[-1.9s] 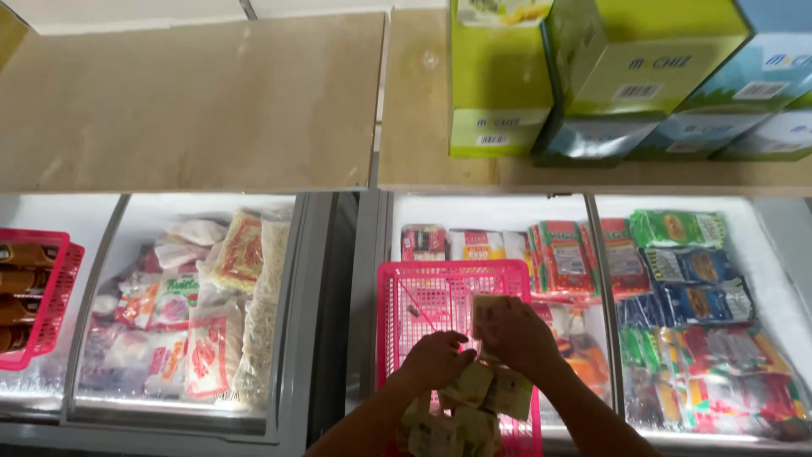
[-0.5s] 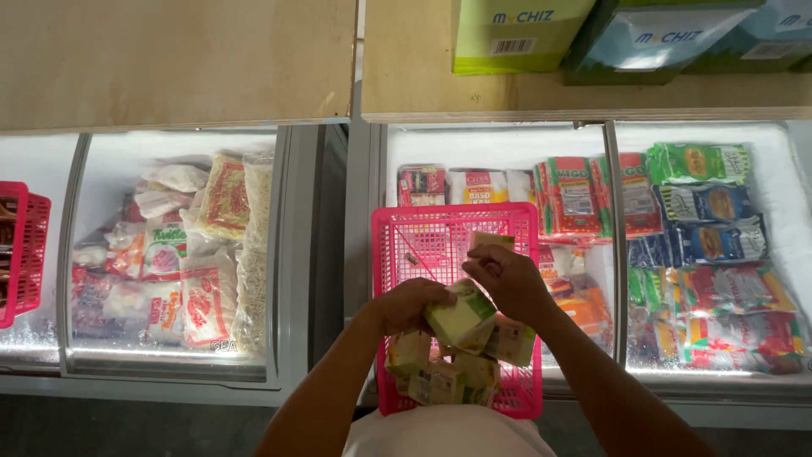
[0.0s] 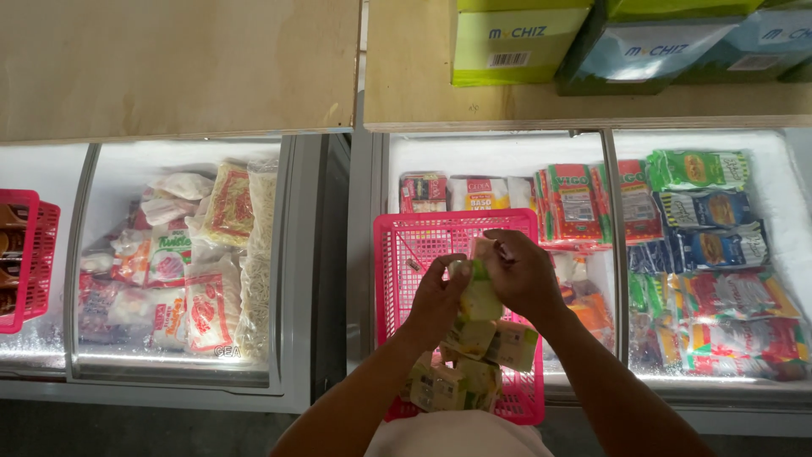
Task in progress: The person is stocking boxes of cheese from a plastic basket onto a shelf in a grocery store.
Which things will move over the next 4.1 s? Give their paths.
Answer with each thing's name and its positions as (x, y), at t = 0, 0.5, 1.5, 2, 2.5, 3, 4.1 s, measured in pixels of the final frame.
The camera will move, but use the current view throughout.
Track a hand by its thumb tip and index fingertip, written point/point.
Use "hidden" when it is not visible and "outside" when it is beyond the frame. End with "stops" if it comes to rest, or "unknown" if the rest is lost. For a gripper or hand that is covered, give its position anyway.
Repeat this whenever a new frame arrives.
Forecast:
small green and cream cheese box: (476, 292) (471, 277) (458, 282) (442, 276) (480, 267) (471, 143) outside
pink wiping cloth: (487, 250) (514, 238) (481, 269) hidden hidden hidden hidden
left hand: (473, 277)/(475, 268) (460, 263)/(462, 252) (465, 260)/(477, 254) (417, 253)/(435, 248) (458, 264)/(470, 249) (445, 153)/(443, 94) outside
right hand: (488, 250)/(488, 236) (502, 234)/(514, 205) (478, 250)/(471, 237) (466, 276)/(462, 276) (538, 229)/(529, 230) (544, 194)/(548, 162) (505, 43)/outside

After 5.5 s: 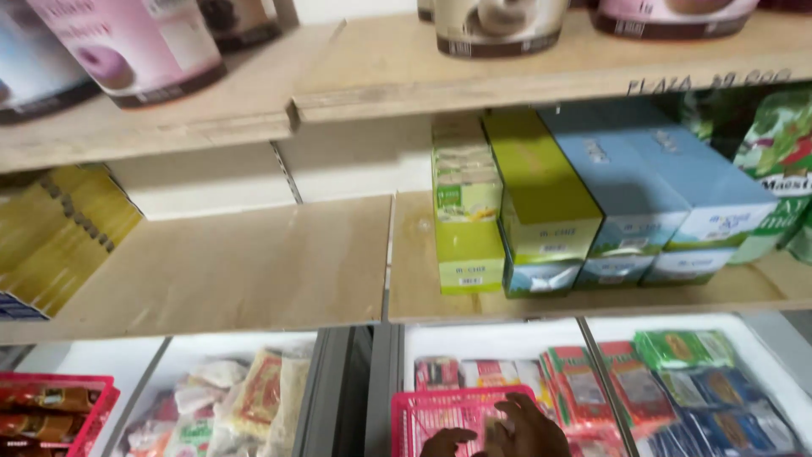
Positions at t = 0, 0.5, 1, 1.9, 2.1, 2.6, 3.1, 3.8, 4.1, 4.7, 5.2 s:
small green and cream cheese box: (499, 439) (499, 439) outside outside outside (485, 415) (468, 350) (465, 241) (455, 228) (464, 215) (463, 217)
pink wiping cloth: hidden hidden outside outside outside (480, 433) (490, 400) (494, 300) hidden hidden hidden
left hand: outside/(466, 440) outside/(472, 456) (459, 454)/(467, 447) outside/(461, 443) (444, 443)/(476, 446) (469, 436)/(466, 413) (448, 377)/(436, 346) (441, 258)/(432, 231) (434, 245)/(426, 227) (444, 235)/(433, 217) (443, 243)/(424, 221)
right hand: (498, 426)/(497, 404) outside/(502, 420) outside (493, 443)/(472, 426) (479, 451)/(464, 431) (515, 422)/(514, 411) (496, 384)/(503, 366) (480, 296)/(490, 257) (472, 298)/(474, 242) (472, 300)/(486, 232) (473, 303)/(478, 230)

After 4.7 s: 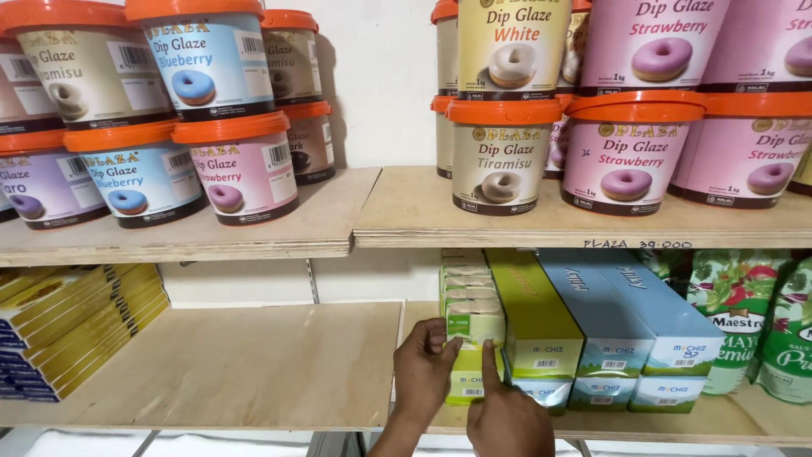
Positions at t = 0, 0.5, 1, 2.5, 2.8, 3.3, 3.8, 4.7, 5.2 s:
small green and cream cheese box: hidden hidden hidden outside outside outside outside (480, 349) (474, 348)
pink wiping cloth: hidden hidden outside outside outside outside outside (495, 395) (478, 392)
left hand: (459, 341)/(449, 325) (458, 349)/(441, 327) outside outside outside outside outside (466, 374)/(450, 336) (463, 364)/(446, 335)
right hand: (483, 406)/(495, 342) (484, 410)/(489, 339) outside outside outside outside outside (501, 414)/(506, 365) (480, 414)/(495, 356)

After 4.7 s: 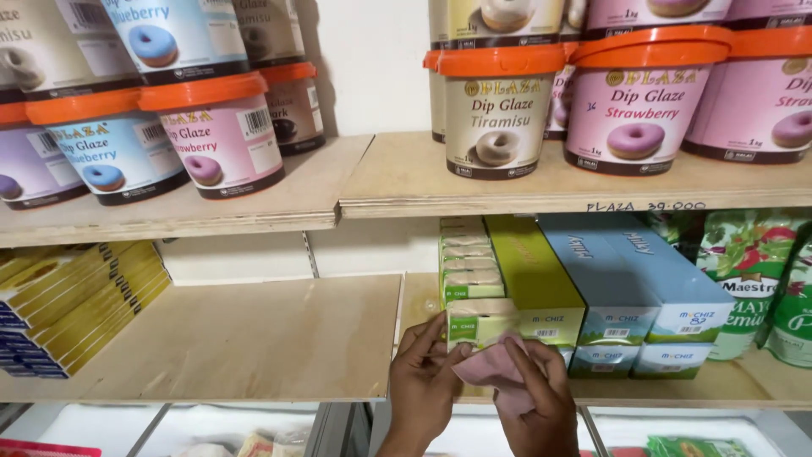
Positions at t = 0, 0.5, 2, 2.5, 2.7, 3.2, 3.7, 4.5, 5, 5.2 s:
small green and cream cheese box: (482, 326) (475, 327) (464, 329) stops
small green and cream cheese box: outside outside outside outside outside outside outside outside (457, 370) (462, 333)
pink wiping cloth: (497, 372) (479, 370) outside outside outside outside outside outside (540, 436) (511, 404)
left hand: (466, 352)/(449, 313) (463, 342)/(445, 312) outside outside outside outside outside outside (460, 399)/(450, 365) (462, 351)/(454, 321)
right hand: (504, 391)/(509, 342) (483, 392)/(497, 333) outside outside outside outside outside outside (530, 441)/(538, 406) (510, 403)/(511, 357)

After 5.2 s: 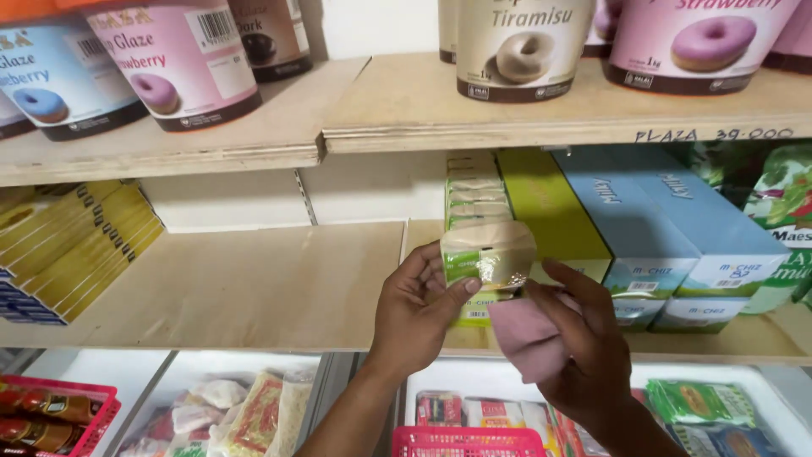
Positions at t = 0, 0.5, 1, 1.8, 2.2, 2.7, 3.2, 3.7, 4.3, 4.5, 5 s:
small green and cream cheese box: (487, 258) (467, 167) hidden hidden hidden hidden hidden hidden hidden hidden hidden
pink wiping cloth: (529, 336) (496, 245) (475, 235) (475, 235) (475, 238) (483, 321) outside outside outside outside outside
left hand: (475, 280)/(466, 246) (457, 180)/(449, 155) (457, 140)/(444, 121) (466, 142)/(442, 115) (466, 139)/(444, 116) (450, 182)/(451, 178) outside outside outside outside outside
right hand: (527, 335)/(532, 287) (512, 248)/(497, 204) (491, 239)/(477, 199) (487, 238)/(475, 202) (487, 245)/(475, 205) (502, 319)/(486, 275) outside outside outside outside outside

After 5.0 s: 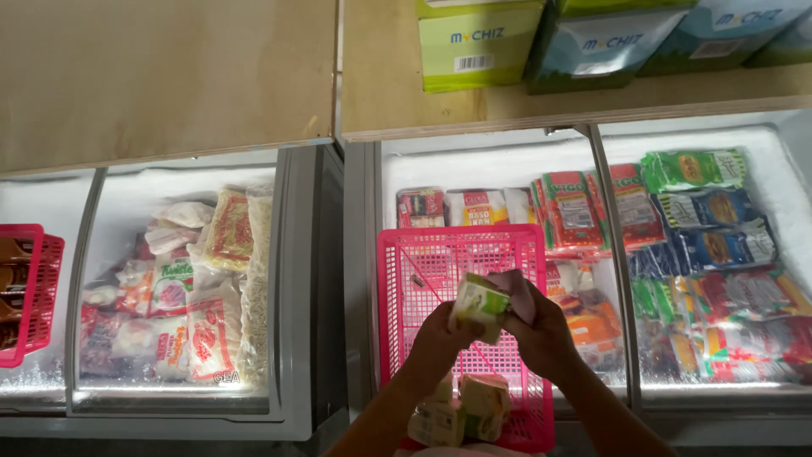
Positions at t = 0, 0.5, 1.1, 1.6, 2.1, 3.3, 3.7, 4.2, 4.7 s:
small green and cream cheese box: (480, 307) (486, 319) outside outside outside outside outside outside hidden
pink wiping cloth: (514, 293) (572, 281) (572, 215) (535, 76) outside outside outside (467, 170) (459, 312)
left hand: (476, 328)/(473, 308) (474, 341)/(476, 311) (396, 85)/outside outside outside outside outside outside (443, 309)/(434, 295)
right hand: (502, 319)/(493, 286) (557, 276)/(556, 267) (534, 194)/(527, 193) (527, 87)/(526, 18) outside outside outside (440, 157)/(458, 123) (457, 317)/(446, 301)

